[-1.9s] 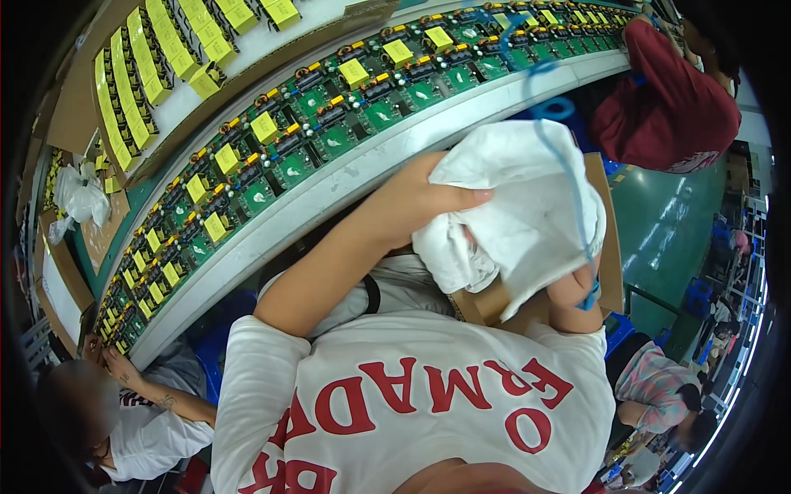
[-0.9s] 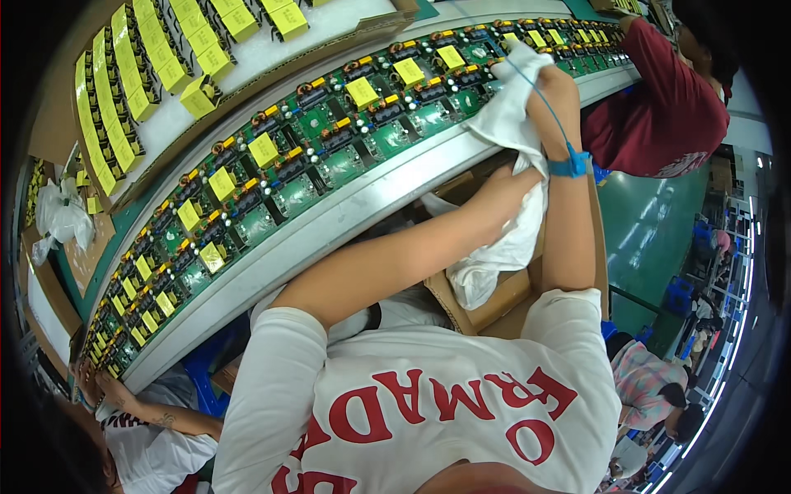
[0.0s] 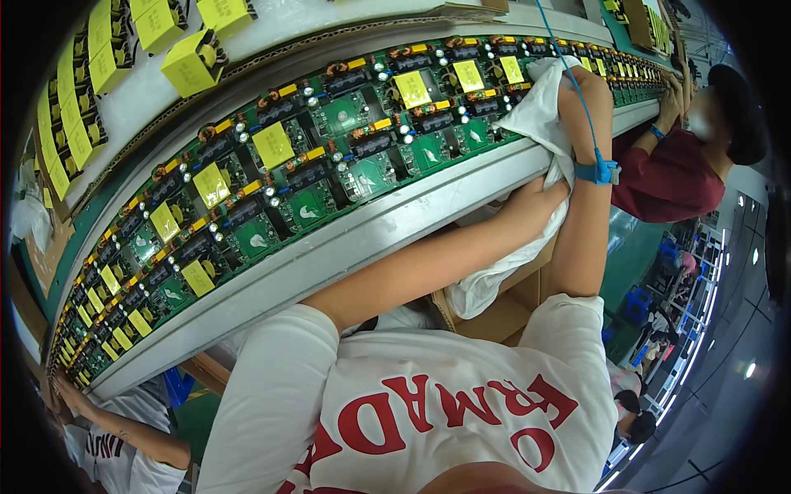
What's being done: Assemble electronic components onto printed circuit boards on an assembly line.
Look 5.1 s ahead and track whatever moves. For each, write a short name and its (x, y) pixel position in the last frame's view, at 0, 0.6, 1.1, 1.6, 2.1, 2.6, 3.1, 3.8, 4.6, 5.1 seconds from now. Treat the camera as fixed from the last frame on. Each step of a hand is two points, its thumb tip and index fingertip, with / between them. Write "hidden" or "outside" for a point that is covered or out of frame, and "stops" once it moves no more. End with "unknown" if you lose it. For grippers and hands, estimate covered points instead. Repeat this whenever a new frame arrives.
white cloth rag: (551, 167) (557, 170) (572, 171) (581, 189) (564, 196) (562, 205) (567, 182) (566, 164) (579, 169) (589, 206)
left hand: (567, 182)/(570, 185) (569, 182)/(574, 184) (576, 187)/(582, 178) (585, 206)/(581, 195) (573, 207)/(571, 198) (569, 229)/(573, 215) (581, 203)/(579, 191) unknown
right hand: (548, 76)/(552, 73) (563, 79)/(565, 75) (592, 82)/(590, 72) (605, 108)/(604, 105) (576, 117)/(578, 113) (582, 135)/(581, 138) (561, 96)/(555, 91) (540, 68)/(545, 61) (576, 78)/(572, 70) (606, 119)/(602, 110)

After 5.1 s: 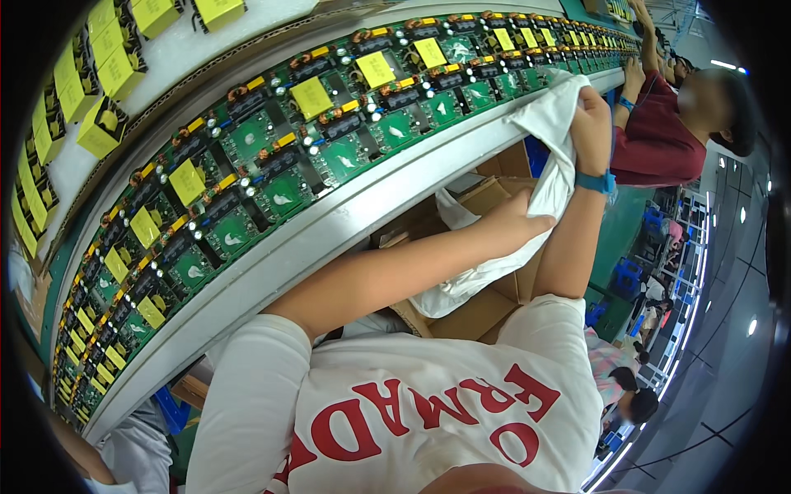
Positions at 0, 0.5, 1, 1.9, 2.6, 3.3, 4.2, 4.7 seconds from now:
white cloth rag: (552, 188) (543, 189) (541, 195) (530, 162) (498, 157) (530, 174) (540, 190) (543, 190)
left hand: (552, 219)/(540, 200) (542, 218)/(527, 200) (542, 225)/(528, 210) (545, 197)/(533, 164) (517, 186)/(510, 153) (529, 199)/(523, 176) (530, 223)/(521, 194) (530, 230)/(524, 201)
right hand: (562, 93)/(558, 84) (545, 97)/(547, 92) (549, 106)/(547, 103) (485, 52)/(490, 45) (469, 58)/(477, 50) (566, 72)/(553, 65) (555, 93)/(555, 92) (565, 97)/(559, 92)

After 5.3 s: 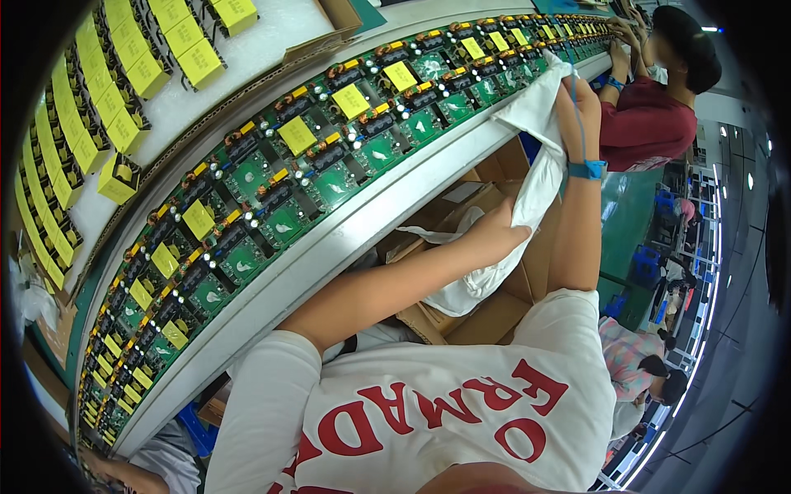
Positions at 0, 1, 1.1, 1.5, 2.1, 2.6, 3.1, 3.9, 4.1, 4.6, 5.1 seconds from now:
white cloth rag: (540, 185) (517, 167) (544, 172) (542, 184) (540, 188) (511, 230) (553, 201) (571, 152) (562, 152) (522, 238) (521, 232)
left hand: (529, 229)/(522, 197) (528, 225)/(522, 187) (533, 230)/(528, 195) (530, 232)/(525, 205) (524, 236)/(520, 208) (508, 187)/(521, 185) (511, 159)/(549, 182) (502, 196)/(520, 224) (506, 199)/(520, 224) (536, 231)/(524, 187) (515, 233)/(508, 196)
right hand: (547, 83)/(541, 75) (477, 60)/(478, 43) (527, 58)/(528, 46) (549, 85)/(542, 81) (562, 98)/(555, 90) (574, 197)/(552, 187) (562, 170)/(571, 150) (571, 106)/(566, 95) (574, 113)/(568, 102) (549, 180)/(541, 171) (612, 183)/(601, 157)

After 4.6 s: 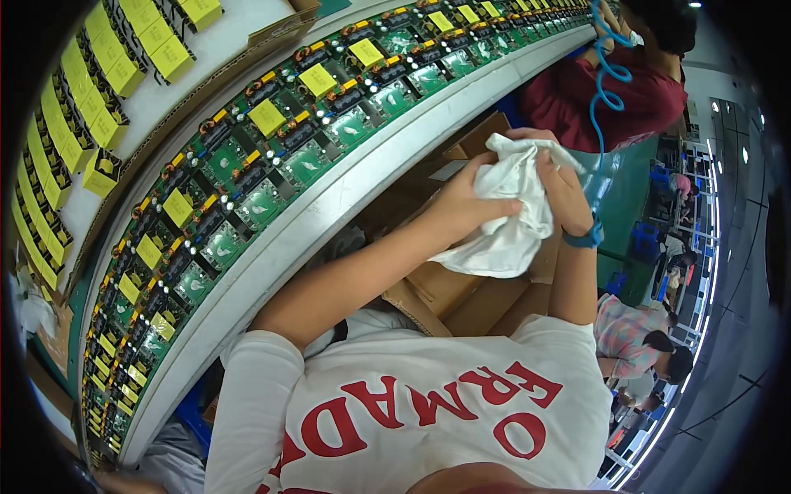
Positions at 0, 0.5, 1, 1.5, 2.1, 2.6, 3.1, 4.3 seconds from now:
white cloth rag: (510, 210) (509, 205) (522, 153) (533, 123) (535, 119) (542, 131) (539, 133) (535, 144)
left hand: (523, 201)/(509, 159) (504, 206)/(493, 170) (531, 171)/(513, 138) (547, 144)/(532, 117) (548, 137)/(538, 109) (549, 162)/(533, 131) (548, 162)/(534, 130) (538, 175)/(527, 147)
right hand: (533, 148)/(524, 141) (599, 148)/(585, 121) (525, 79)/(518, 82) (516, 56)/(519, 65) (509, 50)/(496, 38) (548, 51)/(530, 59) (519, 55)/(512, 44) (551, 80)/(537, 63)

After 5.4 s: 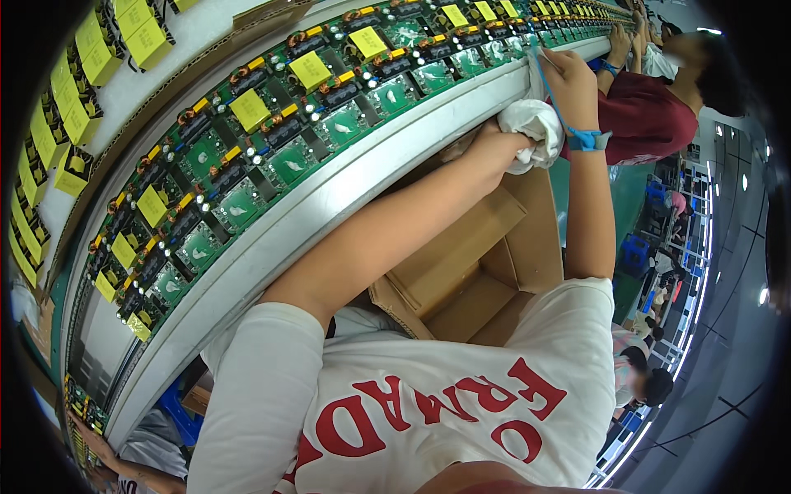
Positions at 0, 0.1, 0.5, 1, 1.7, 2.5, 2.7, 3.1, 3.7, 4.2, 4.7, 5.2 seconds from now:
white cloth rag: (531, 126) (533, 127) (529, 134) (531, 129) (497, 114) (522, 89) (524, 78) (521, 79) (550, 137) (571, 131) (727, 135) hidden
left hand: (533, 141)/(534, 122) (533, 142)/(534, 122) (530, 147)/(530, 125) (528, 142)/(529, 126) (519, 148)/(512, 127) (511, 123)/(503, 107) (521, 125)/(514, 110) (504, 131)/(502, 122) (501, 145)/(485, 113) (564, 120)/(551, 91) (294, 136)/(269, 73) (144, 130)/(122, 111)
right hand: (545, 58)/(541, 52) (542, 61)/(537, 52) (536, 74)/(525, 64) (545, 67)/(539, 62) (509, 110)/(499, 92) (517, 93)/(508, 72) (533, 77)/(524, 58) (529, 78)/(518, 58) (585, 147)/(570, 119) (573, 148)/(551, 116) (713, 99)/(724, 111) unknown

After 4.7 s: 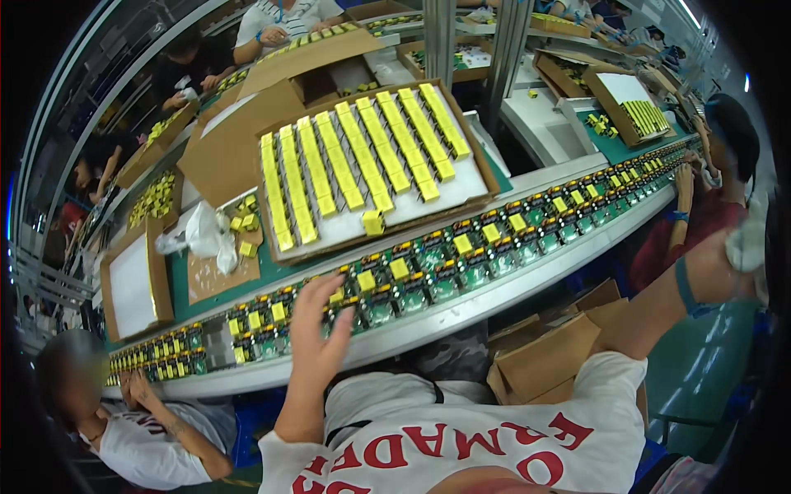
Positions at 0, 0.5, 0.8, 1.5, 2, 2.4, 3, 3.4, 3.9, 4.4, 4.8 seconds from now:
white cloth rag: (748, 245) (469, 38) (478, 49) hidden hidden hidden hidden hidden hidden hidden hidden
yellow transformer: (373, 222) (373, 222) (373, 222) (373, 222) (373, 222) (373, 222) (373, 222) (373, 222) (365, 199) (348, 350) (339, 391)
left hand: (347, 314)/(339, 281) (285, 278)/(276, 262) (285, 280)/(275, 264) (407, 261)/(385, 204) (356, 315)/(364, 273) (375, 344)/(360, 313) (360, 364)/(350, 348) (318, 363)/(299, 341) (244, 356)/(225, 345) (253, 366)/(237, 347) (342, 404)/(347, 402)
right hand: (731, 206)/(748, 208) (476, 65)/(486, 57) (514, 74)/(494, 82) (405, 294)/(393, 222) (344, 385)/(312, 328) (546, 394)/(467, 343) (430, 343)/(418, 324) (391, 209)/(388, 188) (358, 209)/(363, 181) (340, 364)/(328, 335) (346, 405)/(322, 385)

